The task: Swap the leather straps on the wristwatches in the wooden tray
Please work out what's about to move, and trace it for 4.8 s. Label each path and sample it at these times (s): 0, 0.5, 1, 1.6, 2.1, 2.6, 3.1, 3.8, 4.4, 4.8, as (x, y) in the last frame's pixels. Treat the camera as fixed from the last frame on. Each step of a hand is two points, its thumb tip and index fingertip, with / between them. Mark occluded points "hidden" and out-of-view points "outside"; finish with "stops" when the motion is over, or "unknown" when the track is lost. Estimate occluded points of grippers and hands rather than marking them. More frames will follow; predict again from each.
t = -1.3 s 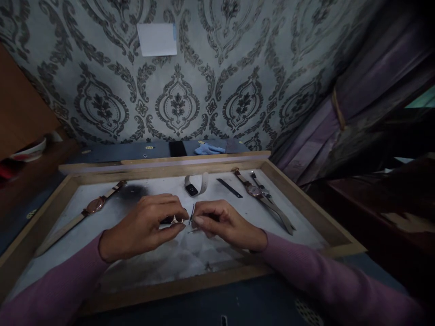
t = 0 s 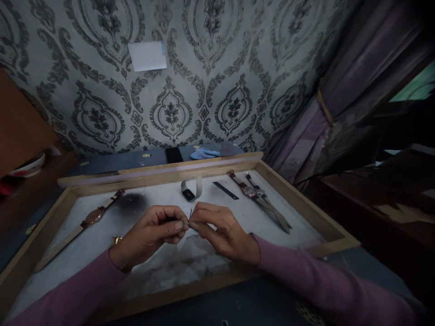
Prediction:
left hand: (190, 224)/(187, 229) (186, 211)/(182, 213) (186, 222)/(185, 226) (186, 224)/(184, 233) (187, 229)/(187, 238) (185, 227)/(185, 237) (183, 217)/(180, 227) (176, 213)/(175, 225) (184, 229)/(180, 240) (180, 214)/(179, 227)
right hand: (191, 223)/(197, 238) (193, 215)/(195, 229) (194, 221)/(193, 232) (196, 222)/(193, 231) (194, 227)/(193, 238) (189, 226)/(188, 235) (185, 218)/(186, 230) (184, 229)/(186, 231) (193, 216)/(195, 226) (191, 231)/(192, 242)

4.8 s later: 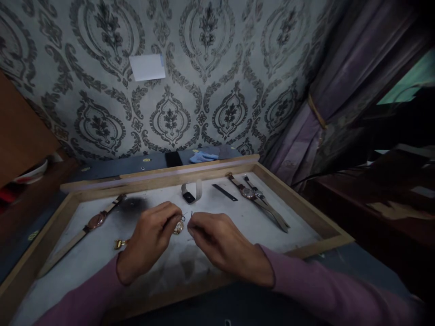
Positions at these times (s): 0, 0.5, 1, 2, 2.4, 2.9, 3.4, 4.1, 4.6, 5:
small metal strap connector: hidden hidden hidden (184, 218) (186, 218) (187, 215) (187, 212) (192, 218) (190, 225) (193, 215)
left hand: (181, 215)/(180, 228) (185, 227)/(182, 242) (182, 210)/(180, 222) (182, 214)/(181, 230) (178, 217)/(181, 228) (186, 217)/(185, 228) (180, 220)/(184, 226) (188, 229)/(195, 231) (192, 219)/(185, 227) (192, 217)/(193, 224)
right hand: (192, 231)/(194, 242) (197, 220)/(200, 229) (189, 222)/(194, 236) (182, 219)/(187, 229) (185, 221)/(192, 226) (191, 216)/(192, 227) (184, 211)/(187, 221) (190, 212)/(193, 224) (190, 222)/(192, 232) (194, 210)/(194, 218)

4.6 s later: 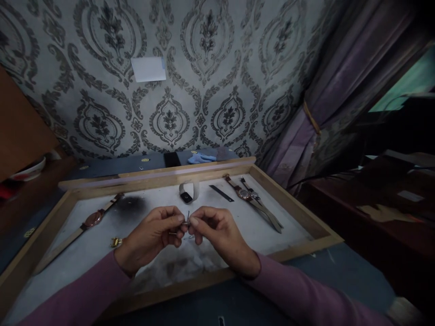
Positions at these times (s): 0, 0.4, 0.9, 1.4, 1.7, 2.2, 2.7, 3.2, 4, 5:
small metal strap connector: (187, 222) (190, 212) (190, 219) (190, 222) (190, 224) (190, 221) (189, 220) (187, 218) hidden hidden
left hand: (189, 216)/(182, 224) (189, 214)/(190, 221) (187, 221)/(186, 235) (185, 222)/(189, 230) (188, 224)/(188, 235) (196, 224)/(192, 237) (197, 225)/(196, 237) (189, 219)/(190, 228) stops
right hand: (187, 218)/(188, 229) (191, 207)/(191, 215) (190, 216)/(194, 230) (189, 211)/(198, 225) (191, 231)/(203, 241) (191, 217)/(195, 230) (187, 214)/(193, 226) (184, 216)/(189, 228) (189, 207)/(193, 212) (189, 218)/(194, 221)

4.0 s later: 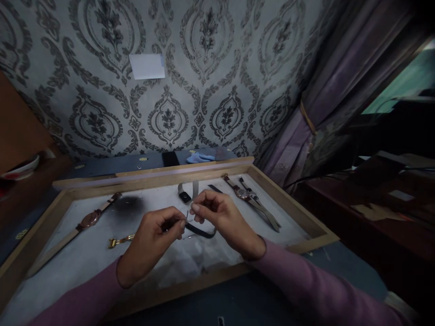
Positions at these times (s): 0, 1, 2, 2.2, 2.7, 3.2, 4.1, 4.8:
gold watch with dark strap and gold clasp: (122, 241) (122, 241) (122, 241) (122, 241) (122, 241) (175, 224) (173, 222) (167, 216)
small metal strap connector: hidden hidden (187, 211) (190, 202) (189, 210) (188, 210) (183, 212) (178, 213)
left hand: (186, 222)/(186, 232) (187, 223)/(187, 231) (188, 212)/(187, 218) (190, 202)/(189, 209) (190, 208)/(187, 215) (175, 229)/(174, 227) (178, 220)/(174, 228) (169, 213)/(169, 217)
right hand: (189, 207)/(193, 213) (189, 219)/(194, 222) (193, 211)/(187, 214) (194, 203)/(189, 206) (189, 213)/(192, 214) (185, 212)/(190, 211) (182, 214)/(184, 214) (178, 213)/(179, 214)

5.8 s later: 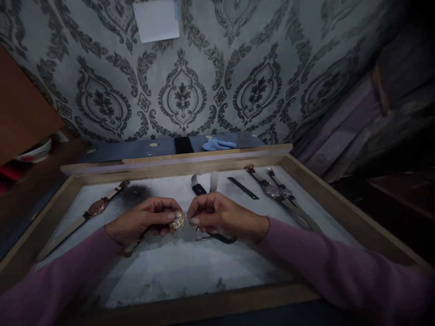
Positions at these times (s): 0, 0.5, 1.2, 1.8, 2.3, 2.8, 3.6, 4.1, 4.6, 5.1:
gold watch with dark strap and gold clasp: (176, 221) (178, 220) (179, 220) (181, 217) (179, 221) (179, 216) hidden hidden (186, 216) (183, 221)
left hand: (180, 215)/(181, 219) (181, 215)/(181, 219) (186, 215)/(182, 220) (188, 214)/(183, 216) (189, 218)/(184, 224) (185, 216)/(188, 213) (185, 218)/(184, 227) (190, 219)/(187, 225) (191, 219)/(187, 219) (185, 219)/(188, 219)
right hand: (190, 223)/(190, 220) (189, 224)/(190, 221) (189, 221)/(191, 218) (189, 214)/(192, 208) (191, 215)/(192, 209) (192, 211)/(192, 205) (189, 222)/(188, 209) (188, 218)/(195, 219) stops

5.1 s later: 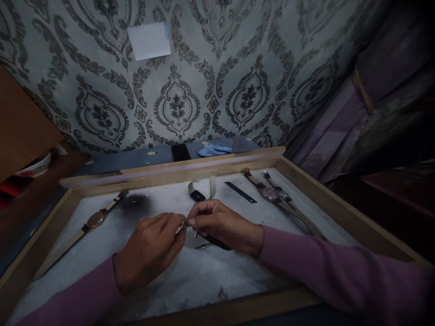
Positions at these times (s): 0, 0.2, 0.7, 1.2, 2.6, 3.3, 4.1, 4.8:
left hand: (183, 227)/(186, 227) (183, 225)/(185, 226) (174, 225)/(185, 234) (190, 223)/(190, 231) (186, 213)/(176, 224) (189, 215)/(177, 232) (182, 209)/(177, 215) (186, 212)/(186, 226)
right hand: (186, 224)/(191, 224) (187, 223)/(190, 222) (189, 224)/(195, 226) (195, 224)/(197, 232) (192, 231)/(191, 238) (191, 225)/(193, 233) (182, 218)/(185, 228) (182, 221)/(188, 224)

